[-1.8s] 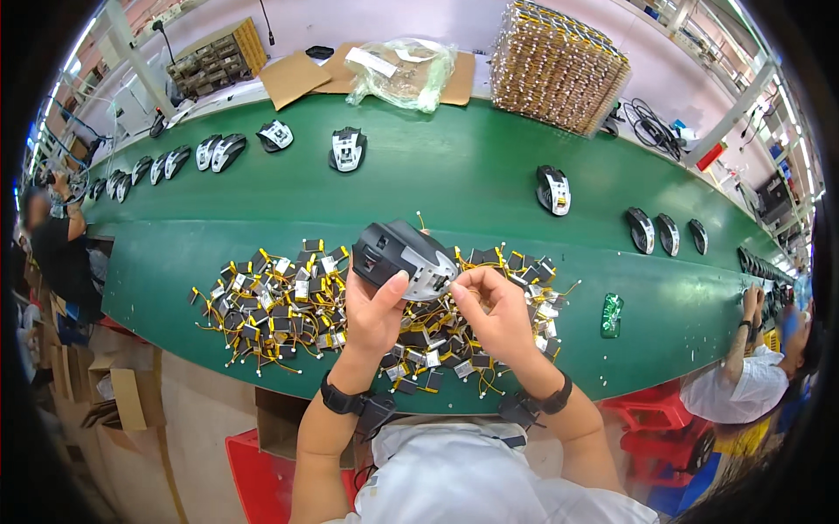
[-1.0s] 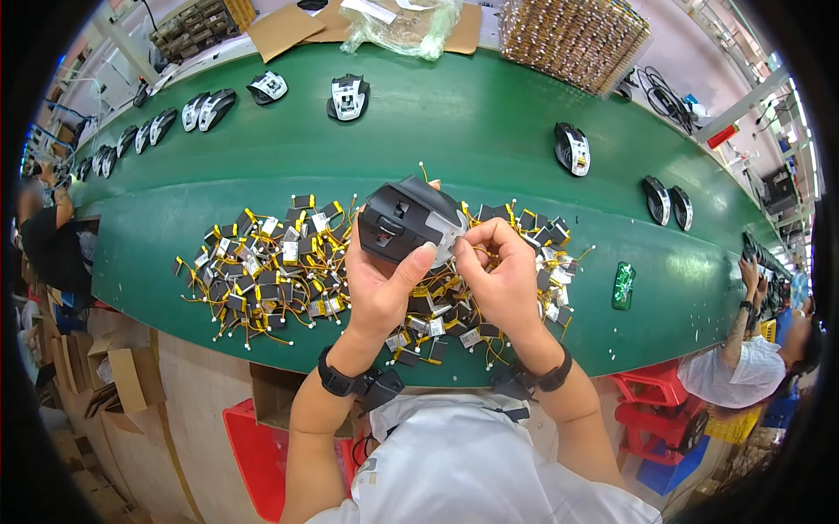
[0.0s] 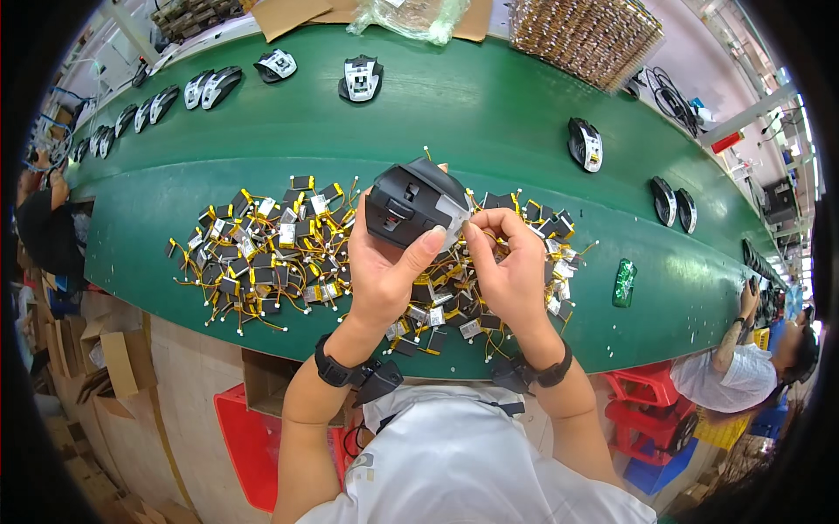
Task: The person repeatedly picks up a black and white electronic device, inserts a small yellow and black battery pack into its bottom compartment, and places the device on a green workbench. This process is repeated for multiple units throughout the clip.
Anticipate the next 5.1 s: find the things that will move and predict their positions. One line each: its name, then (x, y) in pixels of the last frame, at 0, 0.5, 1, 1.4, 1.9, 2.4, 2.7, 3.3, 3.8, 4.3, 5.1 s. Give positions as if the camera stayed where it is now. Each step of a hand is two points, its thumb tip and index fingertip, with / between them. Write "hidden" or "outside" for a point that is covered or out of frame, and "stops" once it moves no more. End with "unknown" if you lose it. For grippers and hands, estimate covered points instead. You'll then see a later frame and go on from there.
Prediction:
black and white computer mouse: (417, 206) (418, 204) (422, 206) (426, 208) (416, 212) (411, 205) (407, 205) (391, 203) (400, 206) (403, 210) (403, 215)
small yellow and black battery pack: hidden hidden hidden hidden hidden (517, 225) (472, 226) (443, 234) (437, 243) (428, 244) (424, 242)
right hand: (470, 229)/(475, 229) (467, 229)/(476, 228) (466, 227)/(452, 214) (468, 228)/(454, 219) (455, 243)/(441, 236) (502, 231)/(508, 198) (468, 235)/(468, 203) (450, 237)/(454, 226) (438, 254)/(446, 231) (438, 267)/(442, 246) (432, 258)/(433, 244)

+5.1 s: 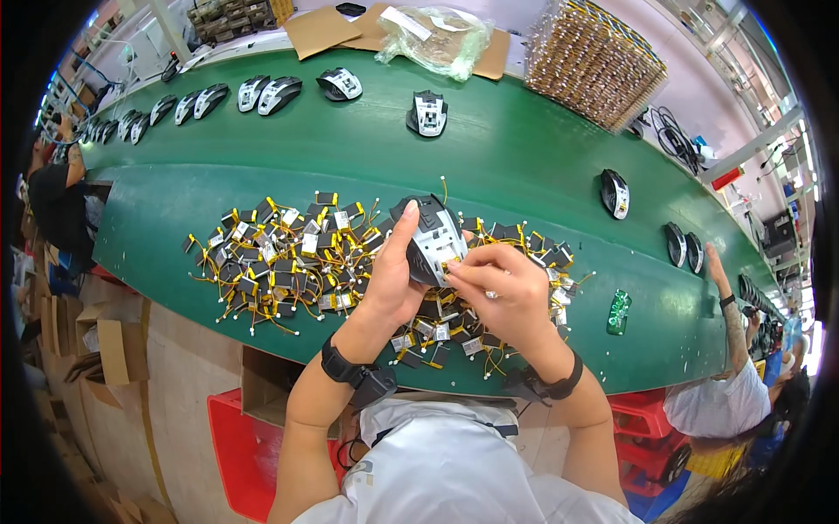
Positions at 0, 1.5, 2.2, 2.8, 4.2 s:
black and white computer mouse: (430, 240) (399, 226) (400, 227) (414, 236) (564, 179)
black and white computer mouse: (427, 114) (427, 114) (427, 114) (427, 114) (447, 127)
small yellow and black battery pack: (450, 265) (425, 237) (423, 243) (437, 269) hidden
left hand: (402, 207)/(444, 214) (361, 202)/(408, 200) (361, 203)/(411, 199) (389, 207)/(433, 207) (464, 104)/(416, 94)
right hand: (455, 279)/(458, 267) (441, 287)/(431, 241) (448, 286)/(429, 251) (452, 289)/(463, 245) (556, 191)/(566, 161)

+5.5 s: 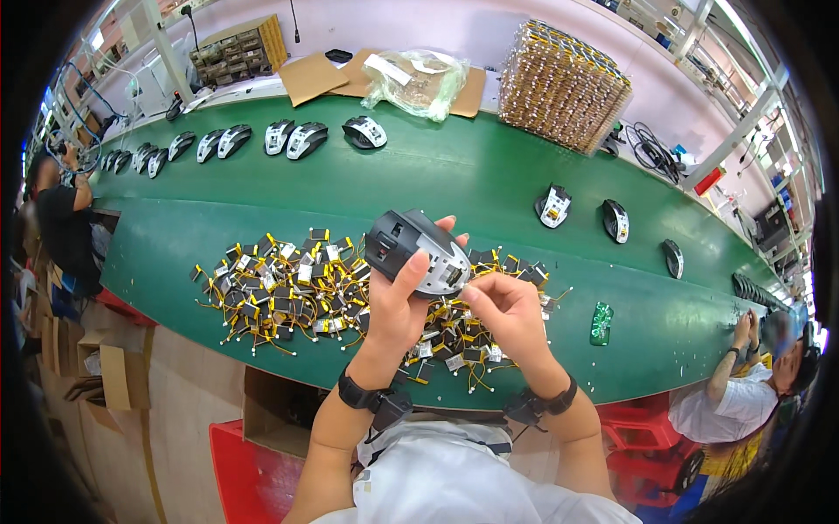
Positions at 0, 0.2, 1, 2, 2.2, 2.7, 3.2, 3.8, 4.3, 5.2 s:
black and white computer mouse: (417, 254) (416, 258) (426, 269) (421, 265) (419, 261) (412, 258) (407, 259) (409, 258) (407, 261) (414, 258)
left hand: (420, 252)/(424, 217) (436, 271)/(431, 224) (458, 289)/(431, 241) (455, 281)/(430, 239) (448, 274)/(429, 231) (441, 270)/(421, 227) (433, 269)/(416, 226) (440, 272)/(416, 227) (427, 270)/(414, 227) (433, 265)/(426, 231)
right hand: (467, 292)/(464, 294) (464, 288)/(463, 292) (464, 291)/(474, 300) (459, 286)/(469, 297) (456, 284)/(466, 292) (455, 280)/(458, 279) (452, 283)/(458, 283) (449, 279)/(455, 281) (449, 278)/(450, 266) (451, 287)/(447, 278)

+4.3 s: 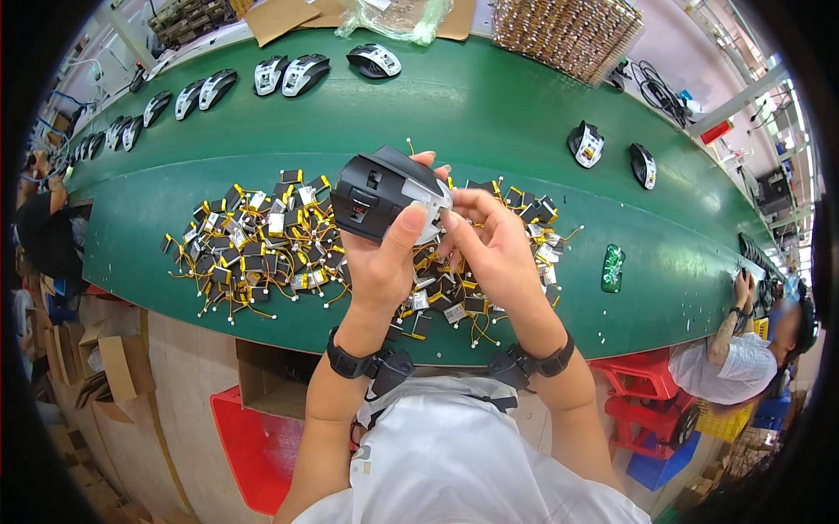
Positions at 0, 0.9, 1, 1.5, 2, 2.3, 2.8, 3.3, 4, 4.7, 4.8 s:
black and white computer mouse: (391, 198) (385, 190) (370, 191) (375, 185) (369, 187) (375, 199) (394, 203) (418, 211) (399, 208) (393, 211) (392, 210)
small yellow and black battery pack: hidden hidden (458, 229) (450, 223) (433, 218) (434, 232) (438, 230) (443, 241) (428, 221) (440, 237) (441, 234)
left hand: (418, 209)/(398, 155) (425, 201)/(413, 159) (405, 190)/(400, 157) (394, 180)/(403, 156) (388, 178)/(410, 162) (368, 169)/(419, 168) (369, 173)/(421, 178) (390, 179)/(433, 180) (362, 179)/(416, 178) stops
right hand: (445, 217)/(445, 201) (448, 227)/(442, 216) (454, 236)/(448, 220) (452, 222)/(450, 206) (459, 234)/(450, 210) (461, 258)/(443, 235) (460, 248)/(447, 229) (450, 243)/(466, 229) (447, 264)/(435, 229) (448, 254)/(456, 243) (444, 252)/(452, 240)

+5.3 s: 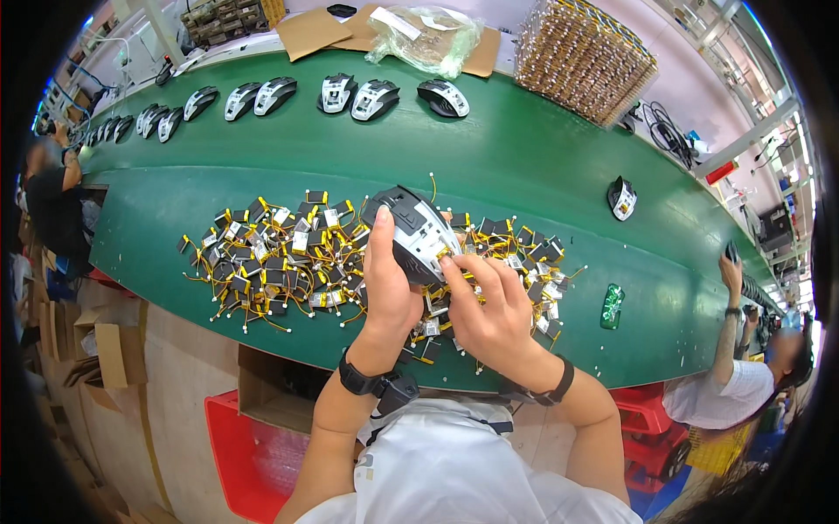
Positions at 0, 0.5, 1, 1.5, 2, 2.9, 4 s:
black and white computer mouse: (413, 236) (424, 240) (432, 239) (456, 248) (561, 168) (581, 174) (581, 174)
black and white computer mouse: (443, 98) (443, 98) (443, 98) (443, 98) (443, 98) (469, 95) (465, 120)
left hand: (373, 213)/(422, 206) (387, 213)/(438, 210) (384, 213)/(443, 210) (404, 221)/(448, 215) (433, 226)/(433, 205) (411, 223)/(408, 203) (395, 206)/(389, 190)
right hand: (463, 291)/(451, 261) (476, 299)/(459, 269) (478, 293)/(458, 281) (459, 282)/(450, 246) (559, 175)/(568, 192) (469, 114)/(481, 97) (448, 128)/(473, 114)

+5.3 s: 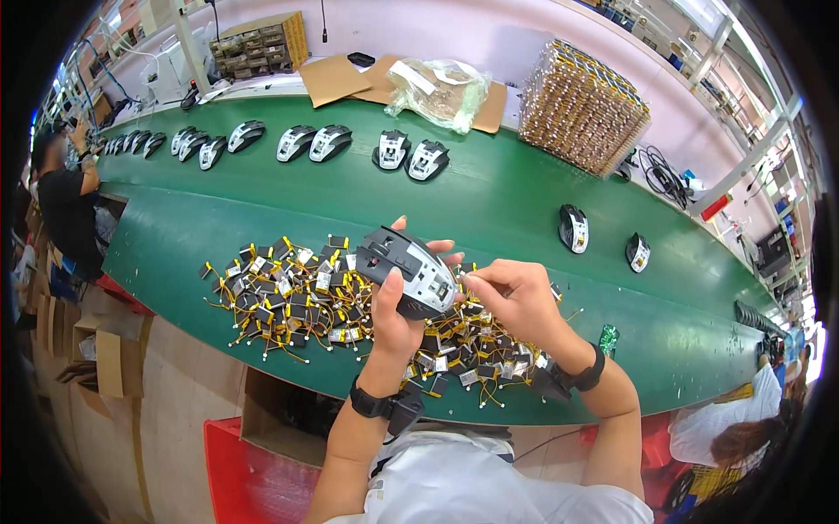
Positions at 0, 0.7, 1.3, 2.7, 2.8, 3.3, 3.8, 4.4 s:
black and white computer mouse: (409, 272) (407, 274) (428, 284) (436, 289) (435, 288) (431, 289) stops
left hand: (393, 269)/(404, 221) (401, 274)/(415, 229) (392, 258)/(426, 231) (404, 262)/(447, 247) (407, 260)/(443, 246) (388, 264)/(435, 244) (378, 301)/(422, 235) (379, 290)/(415, 233)
right hand: (472, 282)/(469, 278) (477, 270)/(482, 262) (480, 333)/(468, 312) (469, 335)/(468, 323) (475, 333)/(467, 319) (466, 338)/(460, 323) (465, 343)/(452, 351) (496, 337)/(490, 317)

